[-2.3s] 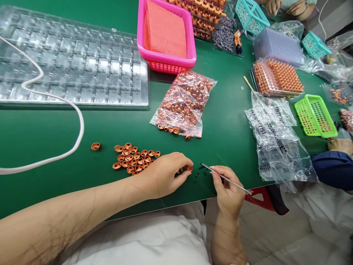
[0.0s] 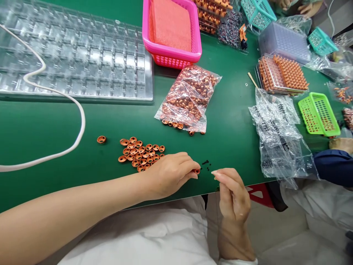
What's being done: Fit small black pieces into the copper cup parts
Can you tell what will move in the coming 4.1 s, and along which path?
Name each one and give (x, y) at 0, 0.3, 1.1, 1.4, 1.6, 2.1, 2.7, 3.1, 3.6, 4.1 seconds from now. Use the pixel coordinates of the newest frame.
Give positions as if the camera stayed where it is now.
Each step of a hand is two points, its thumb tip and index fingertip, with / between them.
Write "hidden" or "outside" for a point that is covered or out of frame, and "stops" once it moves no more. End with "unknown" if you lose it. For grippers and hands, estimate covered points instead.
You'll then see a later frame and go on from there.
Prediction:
metal tweezers: (232, 193) (216, 198) (213, 205) (212, 207) (212, 207) (213, 206) (212, 208) (212, 210) (211, 205) (237, 195)
copper cup part: (197, 172) (198, 178) (198, 186) (198, 188) (198, 188) (198, 186) (199, 187) (199, 188) (198, 184) hidden
left hand: (198, 172)/(198, 172) (200, 180)/(200, 177) (200, 187)/(201, 188) (200, 187)/(201, 191) (198, 188)/(201, 190) (199, 186)/(202, 190) (199, 186)/(202, 191) (197, 187)/(202, 194) (197, 185)/(201, 190) (175, 159)/(167, 162)
right hand: (222, 184)/(216, 178) (204, 185)/(198, 182) (209, 198)/(197, 194) (203, 197)/(197, 195) (204, 198)/(196, 195) (211, 201)/(197, 196) (210, 204)/(198, 196) (204, 201)/(197, 199) (201, 193)/(195, 193) (223, 175)/(226, 181)

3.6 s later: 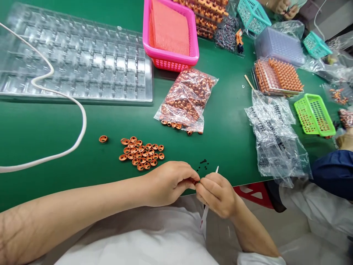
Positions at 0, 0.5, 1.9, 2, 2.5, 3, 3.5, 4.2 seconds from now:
metal tweezers: (208, 202) (233, 192) (249, 188) (243, 181) (232, 174) (230, 176) (230, 179) (229, 179)
left hand: (194, 182)/(199, 188) (174, 158)/(167, 162) (191, 162)/(192, 163) (194, 166)/(198, 163) (196, 161)/(196, 160) stops
right hand: (199, 191)/(193, 190) (220, 173)/(223, 179) (245, 181)/(231, 174) (253, 184)/(232, 172) (223, 171)/(223, 167) (221, 173)/(222, 171) (220, 175)/(222, 174) (219, 175)/(220, 173)

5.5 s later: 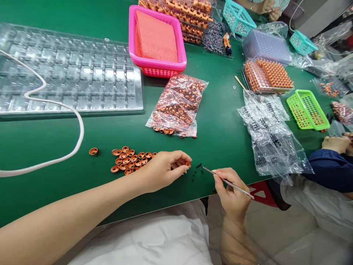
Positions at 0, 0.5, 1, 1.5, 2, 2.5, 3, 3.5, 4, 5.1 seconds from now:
metal tweezers: (227, 182) (222, 189) (220, 189) (221, 190) (222, 194) (220, 193) (218, 194) (218, 194) (218, 194) (209, 201)
copper cup part: (188, 164) (189, 168) (190, 171) (190, 172) (190, 170) (189, 170) (190, 169) (190, 169) (190, 169) (194, 181)
left hand: (189, 167)/(191, 166) (190, 172)/(193, 169) (193, 179)/(192, 172) (194, 178)/(198, 170) (192, 176)/(193, 171) (192, 174)/(193, 171) (192, 174)/(193, 171) (193, 174)/(193, 171) (193, 174)/(193, 171) (194, 183)/(197, 182)
right hand: (216, 177)/(216, 177) (209, 182)/(213, 183) (207, 181)/(209, 183) (206, 183)/(209, 184) (208, 185)/(211, 186) (205, 185)/(208, 186) (204, 186)/(206, 186) (204, 186)/(207, 187) (204, 186)/(207, 186) (198, 190)/(193, 187)

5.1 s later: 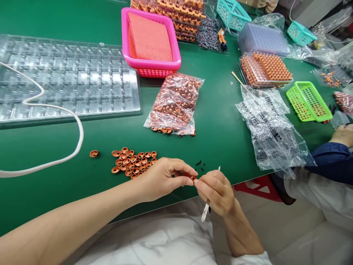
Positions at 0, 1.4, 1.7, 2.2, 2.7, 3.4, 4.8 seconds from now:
metal tweezers: (210, 197) (212, 205) (213, 205) (211, 204) (208, 205) (207, 197) (208, 199)
copper cup part: (194, 178) (196, 182) (197, 184) (196, 185) (194, 184) (194, 181) (194, 180)
left hand: (193, 180)/(197, 179) (196, 186)/(199, 185) (195, 188)/(198, 187) (194, 187)/(198, 187) (192, 184)/(198, 185) (192, 181)/(196, 182) (191, 180)/(197, 182)
right hand: (199, 187)/(193, 184) (208, 197)/(195, 195) (204, 197)/(197, 193) (203, 197)/(195, 192) (201, 196)/(193, 192) (200, 190)/(192, 189) (198, 191)/(191, 188)

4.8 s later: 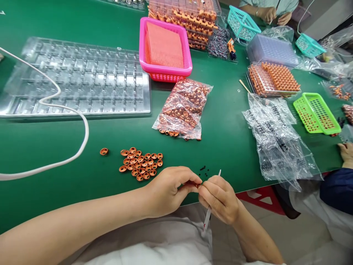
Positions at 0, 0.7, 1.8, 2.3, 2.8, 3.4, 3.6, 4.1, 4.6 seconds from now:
metal tweezers: (211, 205) (239, 211) (218, 217) (216, 218) (216, 219) (214, 215) (214, 214) (219, 215) (245, 208)
copper cup part: (198, 185) (200, 185) (201, 194) (201, 195) (201, 195) (199, 192) (199, 191) (201, 189) (203, 191)
left hand: (195, 185)/(202, 188) (200, 189)/(203, 186) (199, 195)/(204, 195) (199, 195)/(206, 196) (197, 195)/(205, 196) (196, 192)/(204, 194) (195, 191)/(204, 194) (202, 193)/(204, 191) (208, 198)/(204, 188)
right hand: (201, 197)/(195, 192) (218, 192)/(218, 190) (210, 206)/(200, 202) (211, 209)/(198, 204) (211, 210)/(199, 205) (206, 204)/(197, 203) (204, 201)/(197, 199) (205, 197)/(201, 196) (227, 191)/(229, 190)

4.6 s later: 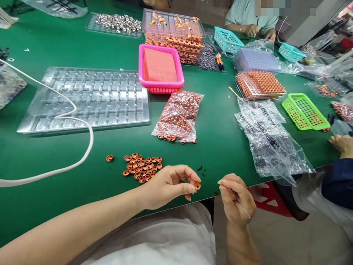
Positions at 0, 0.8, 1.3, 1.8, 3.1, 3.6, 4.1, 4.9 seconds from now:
metal tweezers: (238, 200) (230, 193) (232, 194) (229, 195) (232, 181) (234, 186) (226, 185) (225, 184)
left hand: (201, 190)/(199, 184) (167, 164)/(164, 170) (172, 141)/(171, 140) (184, 144)/(186, 144) (186, 171)/(191, 172) stops
right hand: (222, 187)/(222, 185) (217, 185)/(218, 183) (218, 187)/(219, 185) (214, 188)/(214, 185) (227, 178)/(220, 174) (216, 181)/(217, 177) (212, 181)/(210, 178) (211, 181)/(209, 178)

